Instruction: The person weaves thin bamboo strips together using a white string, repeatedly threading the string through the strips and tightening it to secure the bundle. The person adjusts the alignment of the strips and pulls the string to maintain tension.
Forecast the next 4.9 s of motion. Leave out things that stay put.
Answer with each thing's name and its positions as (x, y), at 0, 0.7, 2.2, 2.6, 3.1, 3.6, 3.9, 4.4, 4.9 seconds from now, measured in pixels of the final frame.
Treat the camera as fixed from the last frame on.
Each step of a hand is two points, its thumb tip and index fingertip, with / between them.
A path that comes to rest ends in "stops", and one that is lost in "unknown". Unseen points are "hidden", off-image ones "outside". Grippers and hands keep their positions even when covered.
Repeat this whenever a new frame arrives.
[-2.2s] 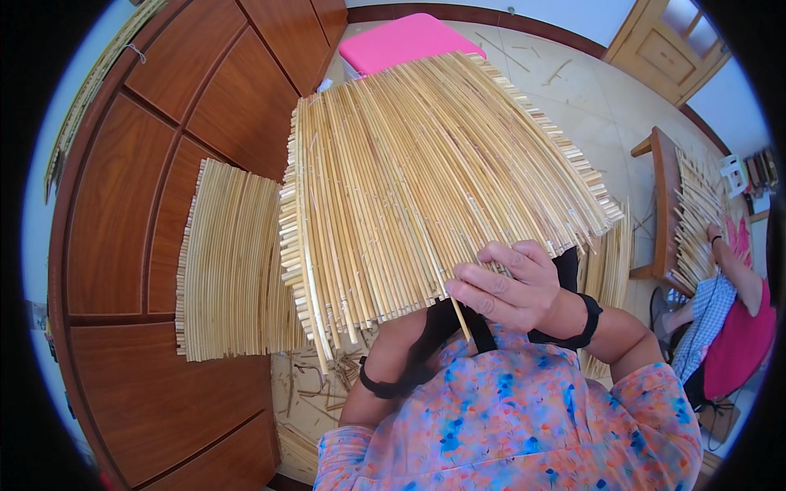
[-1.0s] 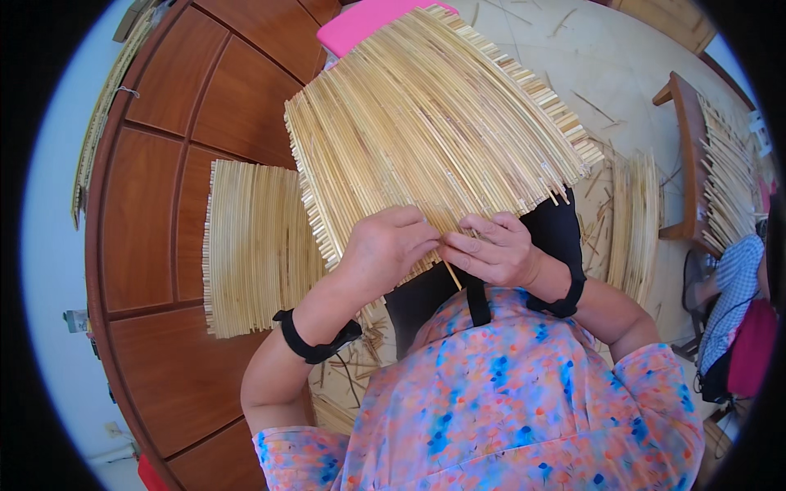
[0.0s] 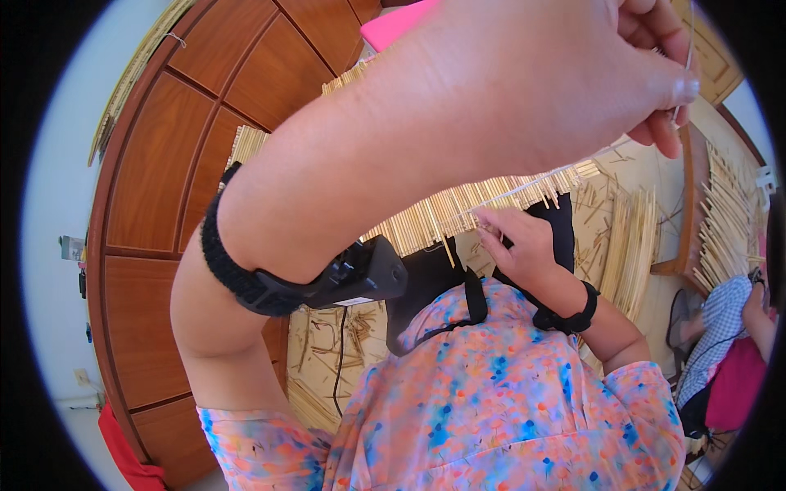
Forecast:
bamboo strip mat: (454, 196) (431, 136) (431, 136) (438, 137) (442, 136) stops
white string: (540, 179) (491, 183) (427, 118) stops
metal needle: (685, 74) (512, 106) hidden hidden (436, 248) hidden hidden hidden (443, 193)
left hand: (635, 22)/(648, 57) (406, 189)/(406, 196) (357, 201)/(359, 200) (415, 248)/(414, 239) (423, 249)/(426, 240) (375, 229)/(377, 220) (395, 243)/(409, 228) (405, 219)/(403, 216) (435, 207)/(429, 209)
right hand: (477, 235)/(473, 218) (500, 103)/(491, 137) (495, 240)/(495, 246) (446, 225)/(443, 238) (447, 222)/(444, 235) (440, 230)/(442, 234) (439, 234)/(441, 233) stops

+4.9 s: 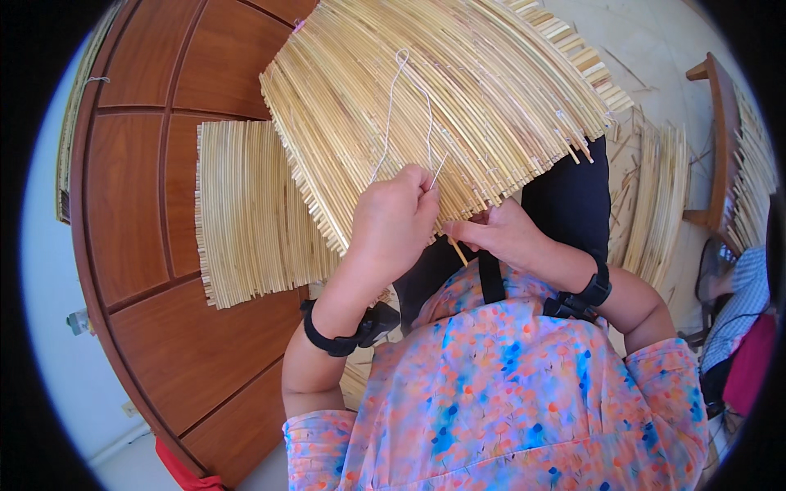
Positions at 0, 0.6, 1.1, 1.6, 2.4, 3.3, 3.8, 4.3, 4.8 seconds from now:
bamboo strip mat: (427, 104) (431, 101) (435, 102) (441, 95) (426, 105) (425, 110) (429, 107) (429, 105) (436, 105)
white string: (402, 71) (399, 69) (398, 69) (402, 74) (408, 84) stops
metal needle: (438, 169) (433, 156) (434, 159) hidden hidden (424, 224) hidden hidden hidden
left hand: (430, 189)/(424, 192) (401, 175)/(392, 169) (426, 197)/(418, 198) (439, 200)/(442, 193) (401, 175)/(406, 166) (389, 243)/(407, 225) (398, 234)/(407, 221) (421, 244)/(416, 240) (417, 251)/(412, 249)
right hand: (441, 229)/(437, 213) (439, 228)/(434, 207) (441, 225)/(441, 224) (442, 223)/(438, 218) (449, 222)/(447, 216) (452, 219)/(456, 230) (452, 215)/(461, 238) (450, 217)/(456, 235) (445, 224)/(453, 237)

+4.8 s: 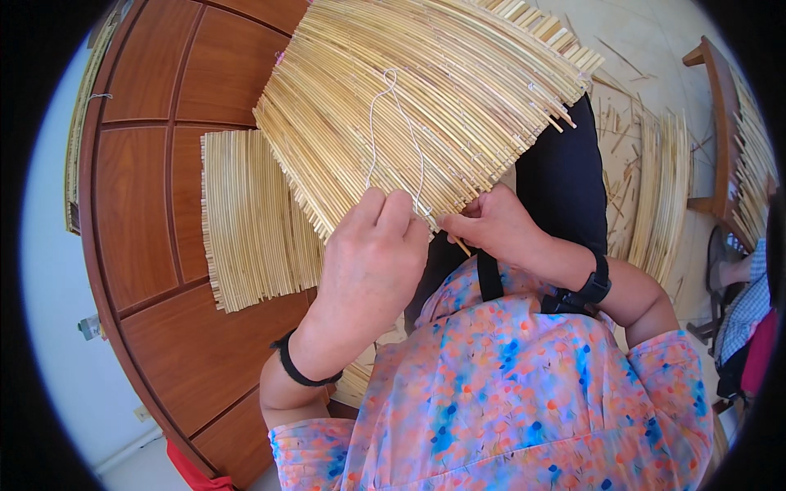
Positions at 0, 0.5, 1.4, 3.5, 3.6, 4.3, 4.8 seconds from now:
bamboo strip mat: (411, 104) (409, 107) (393, 113) (385, 95) (388, 94) (389, 101) (380, 104)
white string: (392, 90) (391, 92) (388, 94) (429, 144) (435, 151) hidden hidden
left hand: (404, 247)/(399, 245) (429, 248)/(427, 246) (408, 315)/(411, 299) (312, 279)/(314, 275) (301, 301)/(301, 297) (310, 304)/(312, 303) (397, 250)/(386, 233)
right hand: (436, 221)/(446, 234) (438, 221)/(449, 240) (450, 208)/(461, 229) (426, 184)/(430, 202) (429, 183)/(431, 202) (427, 189)/(431, 203) (421, 185)/(425, 194)

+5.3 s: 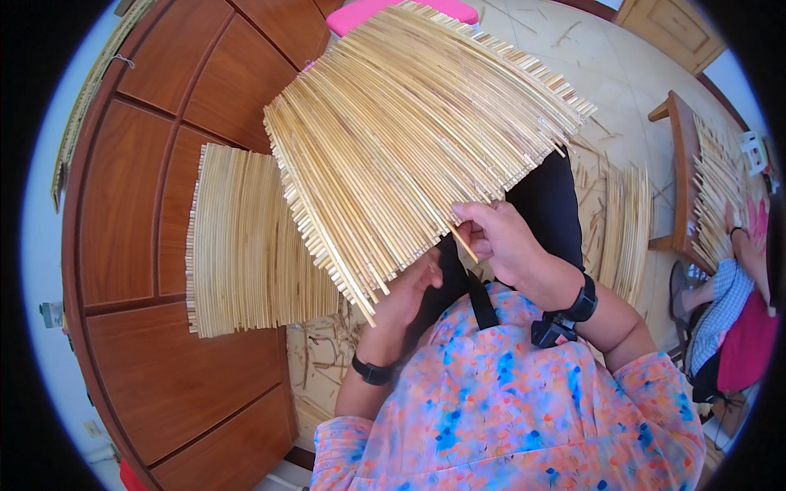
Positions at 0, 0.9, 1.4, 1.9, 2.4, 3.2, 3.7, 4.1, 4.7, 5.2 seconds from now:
bamboo strip mat: (411, 141) (414, 137) (417, 147) (413, 145) (415, 153) (409, 153) (409, 151) (376, 113) (293, 9) outside
white string: hidden (428, 262) (435, 258) (440, 272) (439, 258) hidden hidden hidden outside outside
metal needle: hidden hidden hidden hidden hidden hidden hidden hidden (337, 16) (262, 11)
left hand: (433, 266)/(438, 253) (394, 251)/(401, 239) (403, 249)/(404, 246) (423, 278)/(422, 270) (424, 259)/(415, 248) (410, 247)/(406, 244) (409, 241)/(404, 239) (414, 183)/(406, 161) (351, 12)/(355, 16) (261, 23)/(249, 14)
right hand: (453, 203)/(444, 217) (446, 185)/(454, 212) (456, 199)/(455, 231) (454, 216)/(457, 244) (443, 232)/(442, 233) (447, 229)/(445, 223) (453, 223)/(458, 219) (464, 126)/(454, 160) outside outside

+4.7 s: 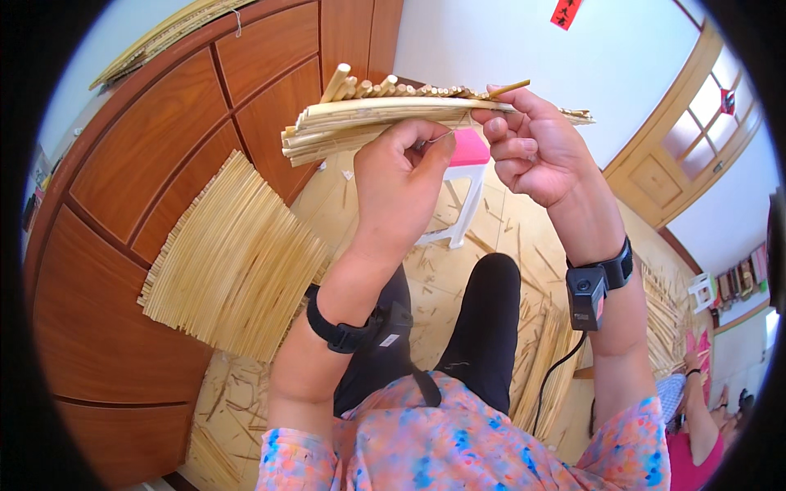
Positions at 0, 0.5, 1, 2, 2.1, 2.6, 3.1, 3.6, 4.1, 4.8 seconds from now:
bamboo strip mat: (418, 113) (425, 89) (427, 83) (412, 102) (413, 103) (412, 109) (408, 113) (405, 116) (403, 194) (402, 235)
white string: (459, 124) (448, 101) (420, 99) (442, 116) (441, 114) (437, 119) (430, 123) (428, 127) (409, 300) (404, 324)
metal needle: (440, 136) (417, 109) (385, 75) (430, 131) (430, 130) (432, 130) (426, 134) (426, 138) hidden hidden
left hand: (451, 140)/(447, 141) (420, 120)/(418, 110) (367, 89)/(361, 78) (428, 142)/(424, 136) (428, 137)/(425, 131) (429, 141)/(423, 135) (424, 145)/(418, 142) (424, 146)/(418, 145) (406, 271)/(404, 265) (397, 328)/(396, 317)
right hand: (493, 89)/(476, 111) (492, 67)/(475, 88) (533, 75)/(510, 95) (457, 100)/(449, 84) (458, 100)/(450, 85) (459, 106)/(451, 90) (451, 113)/(445, 91) (450, 114)/(441, 92) (437, 253)/(427, 225) (422, 318)/(417, 295)

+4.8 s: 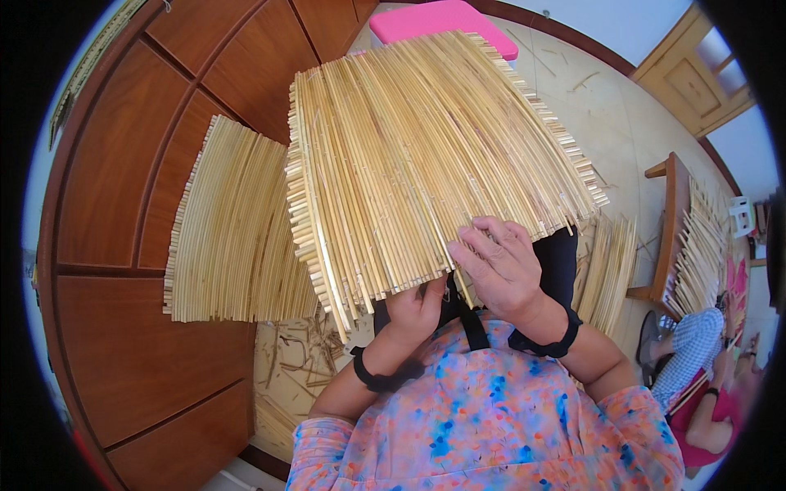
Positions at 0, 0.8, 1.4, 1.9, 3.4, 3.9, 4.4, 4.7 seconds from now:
bamboo strip mat: (427, 166) (432, 163) (433, 163) (434, 163) (455, 152) (441, 158) (445, 158) (447, 156)
white string: (446, 278) (445, 295) (447, 295) (444, 292) (494, 229) (342, 272) (248, 298) (429, 259)
left hand: (439, 273)/(437, 260) (437, 284)/(432, 264) (433, 286)/(429, 267) (431, 279)/(434, 273) (359, 31)/(392, 26) unknown
right hand: (467, 267)/(457, 242) (464, 280)/(452, 262) (463, 281)/(452, 264) (463, 282)/(454, 262) (455, 263)/(446, 250) (458, 263)/(449, 250) (466, 287)/(463, 275) (449, 262)/(445, 277)

